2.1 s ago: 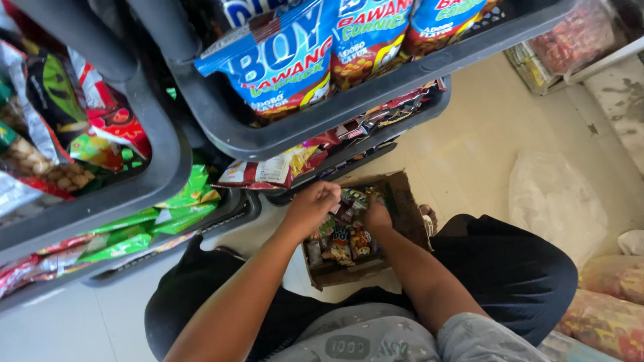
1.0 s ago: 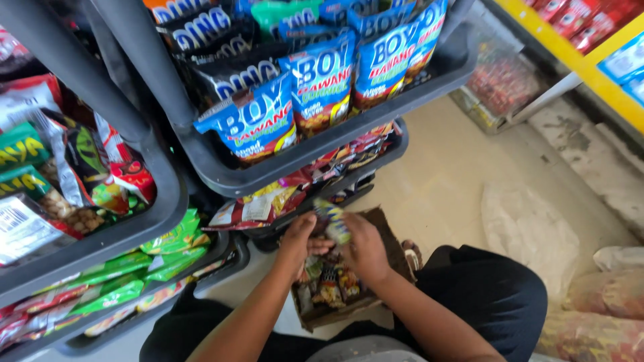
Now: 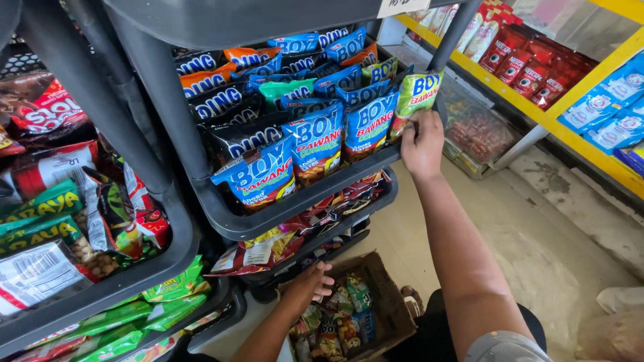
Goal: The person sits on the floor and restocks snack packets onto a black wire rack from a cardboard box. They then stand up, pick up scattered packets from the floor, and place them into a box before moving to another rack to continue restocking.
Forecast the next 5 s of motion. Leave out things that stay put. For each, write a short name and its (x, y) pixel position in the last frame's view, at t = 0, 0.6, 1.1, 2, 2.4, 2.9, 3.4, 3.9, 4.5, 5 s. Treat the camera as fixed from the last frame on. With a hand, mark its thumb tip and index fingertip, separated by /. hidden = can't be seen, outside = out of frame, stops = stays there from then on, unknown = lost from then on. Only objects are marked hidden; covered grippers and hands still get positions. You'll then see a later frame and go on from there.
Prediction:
lime green Boy Bawang packet: hidden hidden hidden (330, 298) (329, 300) (327, 266) (346, 278) (250, 70) (218, 76) (195, 79)
left hand: (319, 263)/(328, 265) (322, 263)/(332, 269) (322, 265)/(332, 269) (299, 259)/(305, 261) (307, 264)/(308, 265) (323, 282)/(310, 262) (309, 259)/(329, 255) (317, 255)/(328, 254) (322, 259)/(328, 265) (325, 259)/(331, 265)
right hand: (413, 125)/(414, 122) (394, 124)/(432, 88) (395, 136)/(414, 100) (332, 298)/(342, 292) (335, 285)/(342, 284) (350, 256)/(356, 233) (355, 302)/(351, 269) (285, 96)/(270, 51) (223, 15)/outside (194, 69)/(208, 48)

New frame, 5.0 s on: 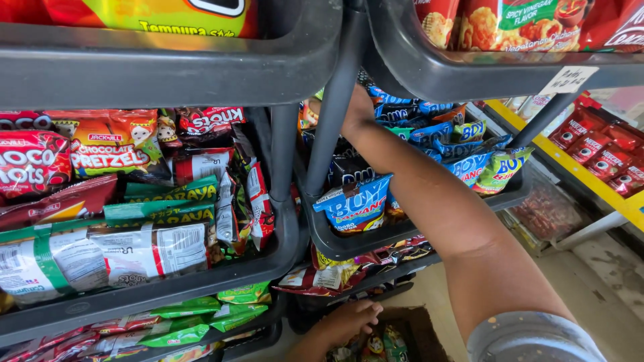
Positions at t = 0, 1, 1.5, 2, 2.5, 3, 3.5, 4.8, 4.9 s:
lime green Boy Bawang packet: (310, 114) hidden hidden hidden hidden (362, 108) stops
lime green Boy Bawang packet: hidden hidden hidden (350, 353) (379, 314) (377, 305) (437, 157) (350, 113) (350, 113)
left hand: (378, 304)/(379, 311) (370, 317)/(368, 316) (367, 319)/(362, 322) (367, 327)/(362, 325) (385, 327)/(372, 297) (371, 315)/(369, 307) (380, 301)/(368, 279) (363, 300)/(364, 294) (364, 309)/(362, 305)

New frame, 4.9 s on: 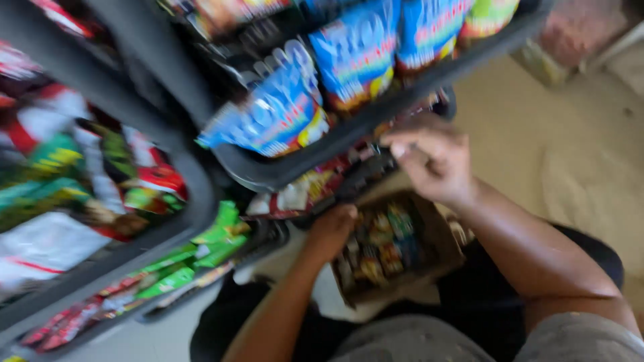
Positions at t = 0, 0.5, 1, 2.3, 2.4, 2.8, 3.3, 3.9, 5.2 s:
blue Boy Bawang packet: (409, 249) (416, 259) (429, 252) (419, 180) (451, 119) outside outside hidden (252, 14)
black and yellow Ding Dong packet: (368, 263) (368, 263) (368, 263) (368, 263) (368, 263) (368, 263) (368, 263) (368, 263) (377, 245)
left hand: (353, 216)/(352, 210) (370, 224)/(363, 224) (370, 225)/(362, 224) (350, 206)/(366, 196) (342, 199)/(363, 195) (349, 189)/(368, 194) (346, 196)/(368, 201) (366, 225)/(368, 229) (361, 224)/(358, 222)
right hand: (395, 143)/(387, 138) (404, 248)/(400, 245) (398, 258)/(398, 252) (443, 195)/(427, 169) (481, 126)/(453, 101) outside (306, 7)/outside (399, 237)/(390, 231) (386, 240)/(380, 238)

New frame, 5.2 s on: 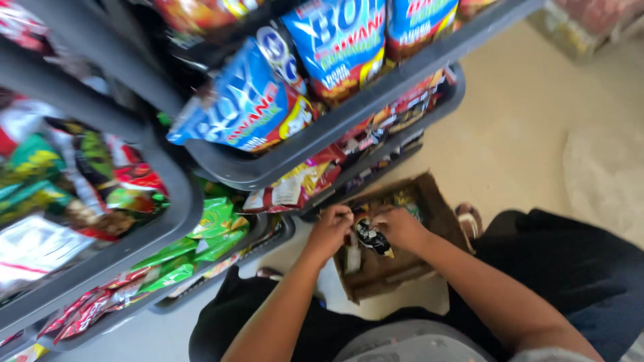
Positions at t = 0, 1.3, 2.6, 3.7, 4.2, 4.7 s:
black and yellow Ding Dong packet: (370, 236) outside outside hidden hidden hidden
green Ding Dong packet: (406, 204) (406, 204) (406, 204) (406, 204) (404, 228) (398, 225)
left hand: (350, 215)/(348, 213) (333, 198)/(340, 177) (328, 192)/(347, 182) (331, 202)/(349, 195) (355, 243)/(356, 243) (360, 245)/(357, 242)
right hand: (379, 232)/(372, 230) (409, 23)/outside outside unknown

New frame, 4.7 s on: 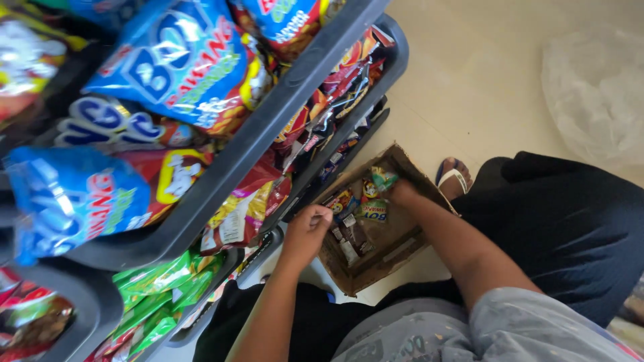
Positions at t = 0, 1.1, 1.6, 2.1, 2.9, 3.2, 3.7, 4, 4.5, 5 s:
green Ding Dong packet: (382, 180) (309, 203) outside outside outside outside hidden hidden hidden hidden
left hand: (330, 216)/(328, 214) (322, 208)/(316, 191) (291, 187)/(304, 169) (289, 173)/(305, 160) (292, 176)/(312, 167) (290, 176)/(311, 168) (311, 196)/(311, 188) (327, 214)/(322, 213) (337, 238)/(334, 235) (336, 227)/(332, 224)
right hand: (382, 195)/(386, 192) (322, 229)/(320, 162) outside outside outside outside (343, 87)/(334, 85) (381, 195)/(376, 195) (377, 196)/(378, 182) (366, 212)/(366, 204)

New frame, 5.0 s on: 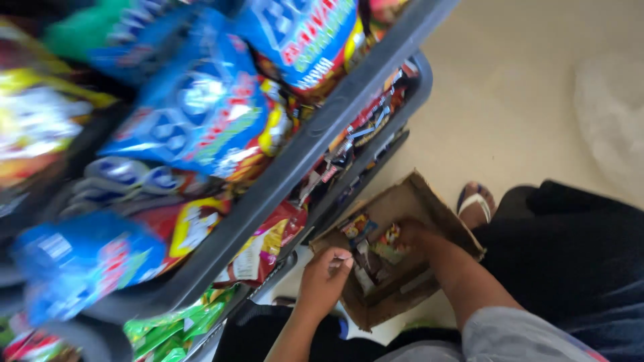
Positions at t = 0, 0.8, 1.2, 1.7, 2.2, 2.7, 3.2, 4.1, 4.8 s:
lime green Boy Bawang packet: (389, 242) (331, 263) (358, 165) outside outside outside stops
blue Boy Bawang packet: (357, 227) (357, 227) (357, 227) (357, 227) (357, 227) (357, 227) (357, 227) (359, 231) (352, 207)
left hand: (350, 261)/(346, 257) (338, 240)/(339, 224) (285, 223)/(318, 210) (298, 196)/(326, 193) (302, 204)/(328, 199) (298, 221)/(324, 210) (318, 240)/(327, 236) (319, 235)/(323, 231) (286, 249)/(319, 223)
right hand: (381, 239)/(381, 230) (354, 271)/(345, 196) (373, 178)/(369, 119) outside outside outside (378, 249)/(378, 243) (371, 230)/(365, 221) (398, 204)/(395, 204)

